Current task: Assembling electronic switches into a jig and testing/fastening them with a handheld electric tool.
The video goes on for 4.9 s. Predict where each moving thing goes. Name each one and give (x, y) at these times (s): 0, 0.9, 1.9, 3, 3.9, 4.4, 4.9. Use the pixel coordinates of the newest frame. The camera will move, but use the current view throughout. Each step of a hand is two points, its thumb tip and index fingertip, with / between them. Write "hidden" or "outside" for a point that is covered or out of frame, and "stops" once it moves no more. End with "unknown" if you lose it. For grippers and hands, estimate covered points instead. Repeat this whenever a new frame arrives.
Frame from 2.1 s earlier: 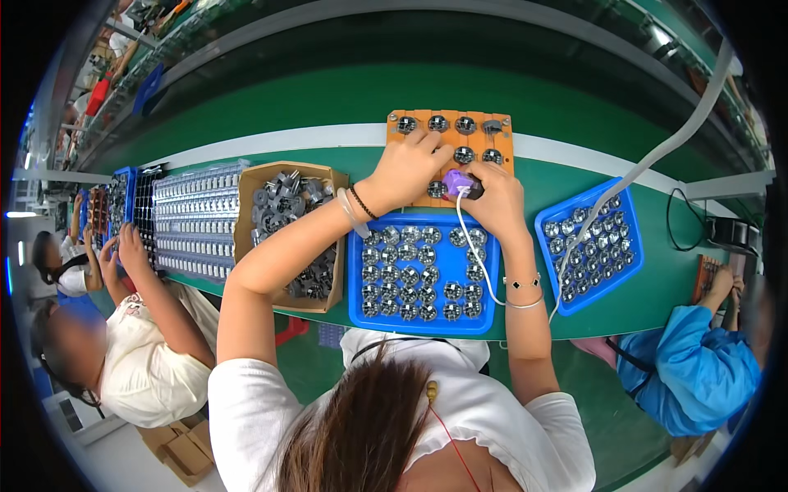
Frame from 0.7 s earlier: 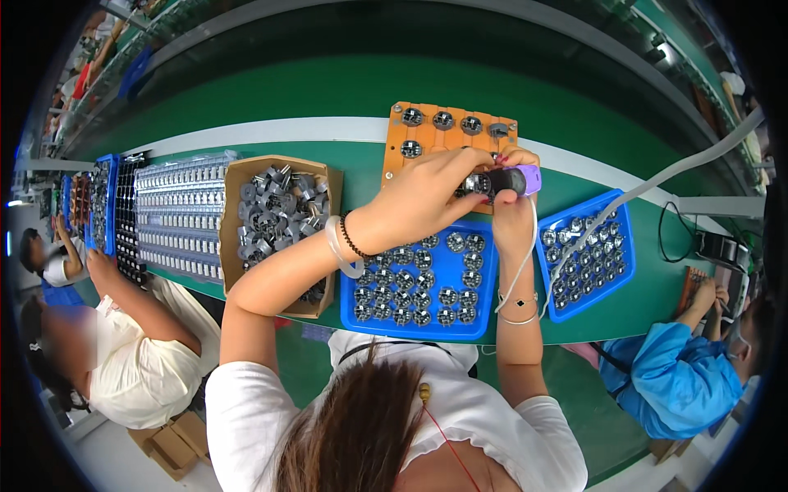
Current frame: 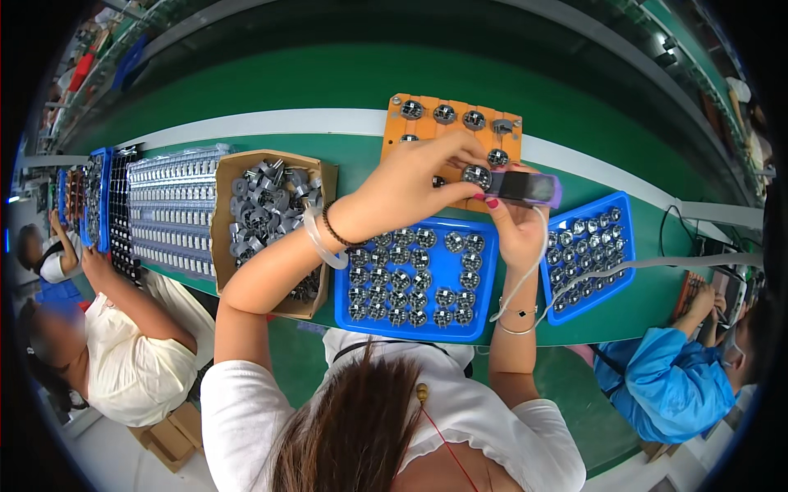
purple and black handheld tester with white cable: (524, 187) (522, 184) (538, 186) (486, 199) (484, 189) (528, 181) (501, 177)
round electronic module: (477, 177) (438, 144) stops
round electronic module: hidden (407, 181) (407, 181) (442, 188) (455, 185) hidden hidden
round electronic module: (435, 185) (435, 185) (435, 185) hidden hidden hidden (482, 179)
left hand: (477, 190)/(483, 158) (409, 149)/(410, 135) (420, 157)/(426, 133) (420, 196)/(425, 185) (445, 196)/(448, 187) (434, 196)/(442, 183) (465, 194)/(474, 182)
right hand: (487, 201)/(512, 165) (486, 197)/(510, 167) (502, 192)/(525, 163) (456, 211)/(475, 180) (461, 205)/(475, 173) (499, 193)/(518, 167) (480, 198)/(495, 168)

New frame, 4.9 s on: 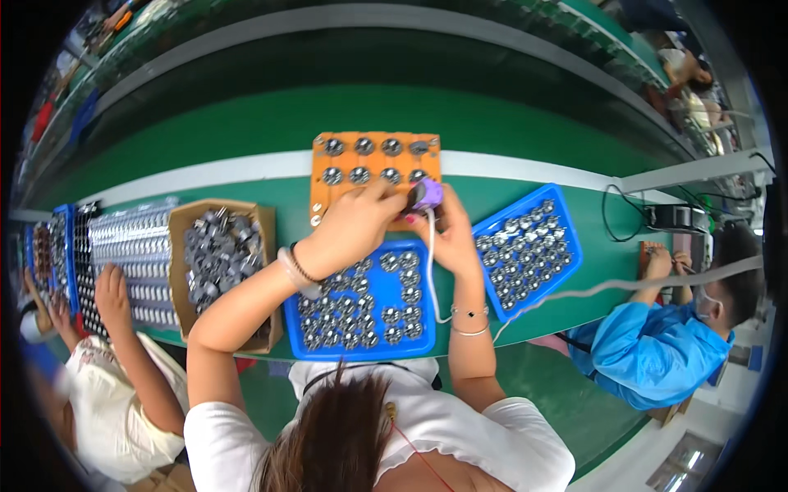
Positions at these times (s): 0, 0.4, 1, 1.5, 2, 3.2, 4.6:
purple and black handheld tester with white cable: (425, 196) (432, 197) (463, 191) (461, 195) (490, 187) (534, 288) (413, 302)
orange jig board: (376, 177) (376, 177) (376, 177) (376, 177) (376, 178) (361, 101) hidden
left hand: (391, 217)/(398, 204) (398, 214)/(397, 209) (409, 218)/(416, 209) (428, 212)/(429, 203) (393, 230)/(410, 197) (363, 171)/(376, 140) (374, 309)/(375, 302)
right hand: (408, 219)/(418, 188) (413, 220)/(421, 184) (445, 212)/(453, 182) (445, 217)/(453, 183) (470, 203)/(487, 174) (528, 271)/(535, 269) (403, 315)/(406, 287)

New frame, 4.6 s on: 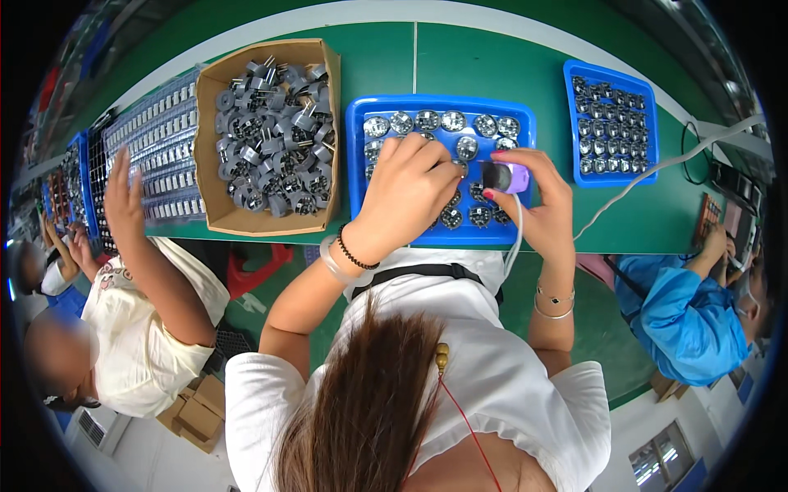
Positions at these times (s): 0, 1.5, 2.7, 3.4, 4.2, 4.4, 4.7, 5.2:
purple and black handheld tester with white cable: (505, 177) (494, 158) (557, 161) (503, 160) (525, 150) (516, 150) (566, 144) (570, 192)
left hand: (454, 184)/(457, 174) (455, 185)/(461, 177) (463, 172)/(469, 159) (465, 168)/(470, 160) (462, 145)/(466, 134) (469, 154)/(472, 147) (461, 143)/(464, 136) (473, 186)/(477, 175)
right hand: (489, 194)/(499, 157) (485, 162)/(498, 149) (555, 176)/(556, 133) (488, 178)/(510, 139) (507, 167)/(530, 132) (499, 166)/(519, 131) (550, 161)/(581, 133) (554, 208)/(578, 173)

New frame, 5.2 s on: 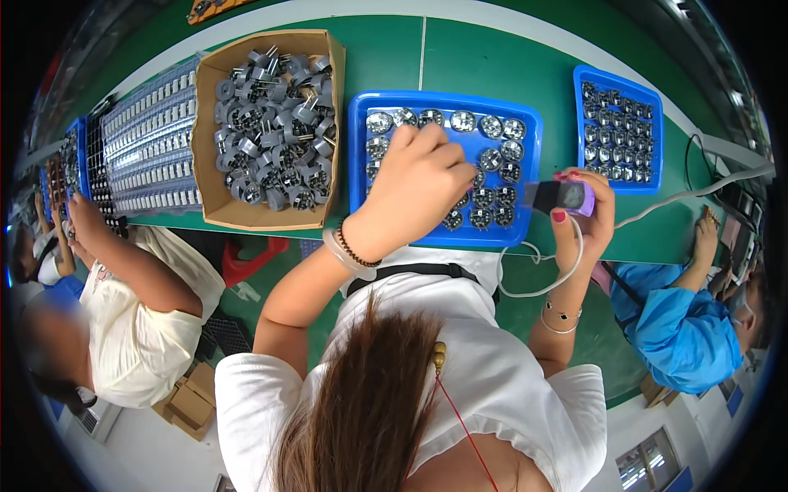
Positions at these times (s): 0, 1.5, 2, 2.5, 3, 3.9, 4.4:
purple and black handheld tester with white cable: (563, 196) (541, 160) (569, 204) (511, 200) (488, 195) (499, 181) (561, 179)
round electronic module: hidden hidden (458, 198) (462, 183) (458, 175) (464, 169) (463, 147)
left hand: (463, 183)/(468, 173) (480, 189)/(485, 178) (442, 199)/(448, 190) (444, 191)/(447, 185) (446, 185)/(443, 179) (454, 187)/(454, 173) (458, 163)/(463, 154)
right hand: (546, 211)/(572, 176) (529, 159)/(531, 148) (546, 221)/(578, 176) (495, 216)/(523, 184) (479, 213)/(500, 184) (490, 198)/(511, 166) (550, 201)/(596, 177)

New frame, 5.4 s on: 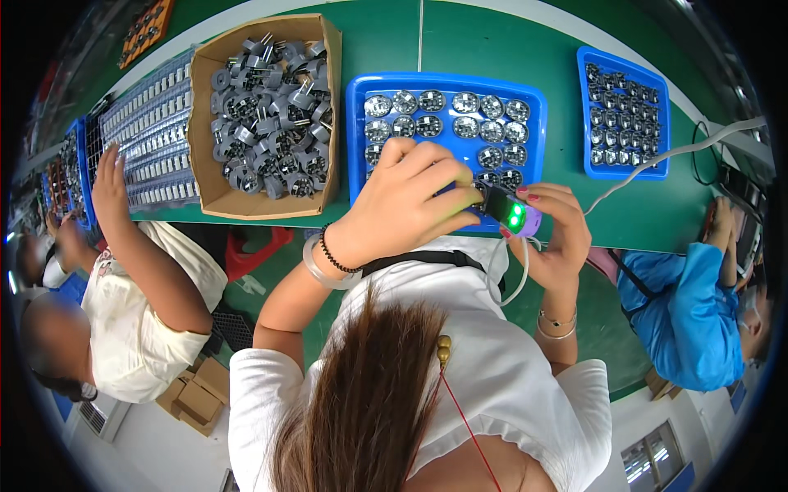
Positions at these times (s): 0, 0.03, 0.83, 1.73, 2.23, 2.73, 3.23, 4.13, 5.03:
purple and black handheld tester with white cable: (511, 213) (511, 213) (475, 195) (481, 197) (468, 219) (483, 217) (526, 215) (481, 205) (468, 131)
round electronic module: (478, 193) (478, 193) (467, 148) (467, 148) (467, 148) (467, 148) (467, 148) (467, 148) hidden
round electronic module: hidden hidden (432, 180) (451, 181) (464, 173) stops
round electronic module: hidden hidden (433, 203) (433, 203) (442, 204) (450, 205) (465, 204) hidden (465, 204)
round electronic module: hidden hidden hidden hidden hidden hidden hidden (442, 183) (439, 202)
left hand: (466, 215)/(469, 201) (464, 212)/(468, 199) (422, 167)/(432, 149) (437, 197)/(439, 187) (450, 189)/(456, 176) (436, 221)/(443, 212) (452, 224)/(462, 210) (428, 200)/(429, 191) (420, 177)/(426, 158)
right hand: (501, 227)/(530, 199) (502, 227)/(530, 199) (472, 213)/(483, 181) (474, 214)/(494, 185) (467, 235)/(478, 208) (477, 233)/(495, 206) (516, 234)/(558, 207) (478, 219)/(509, 193) (467, 152)/(474, 112)

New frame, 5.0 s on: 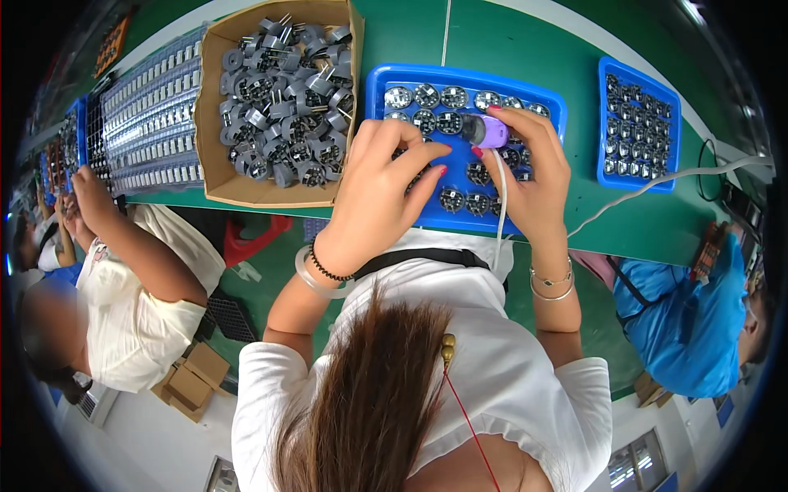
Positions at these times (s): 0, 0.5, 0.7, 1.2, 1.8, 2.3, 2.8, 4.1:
purple and black handheld tester with white cable: (485, 130) (480, 131) (479, 128) (506, 136) (528, 131) (504, 109) (538, 118) (493, 111)
round electronic module: (449, 123) (449, 122) (451, 122) (465, 129) (452, 176) stops
round electronic module: (453, 97) (453, 97) (453, 97) (453, 97) (453, 97) (463, 105) (468, 128) hidden
round electronic module: (426, 95) (426, 95) (426, 95) (426, 95) (426, 95) (426, 95) (426, 95) (448, 101)
left hand: (433, 173)/(442, 154) (437, 149)/(443, 131) (438, 144)/(444, 127) (453, 145)/(457, 134) (444, 199)/(452, 184) (456, 118)/(458, 108) (460, 147)/(462, 135) (436, 112)/(443, 102)
right hand: (482, 151)/(493, 112) (478, 151)/(483, 110) (478, 151)/(482, 106) (502, 154)/(520, 109) (523, 151)/(553, 109) (499, 127)/(520, 86) (531, 138)/(561, 101) (484, 133)/(508, 101)

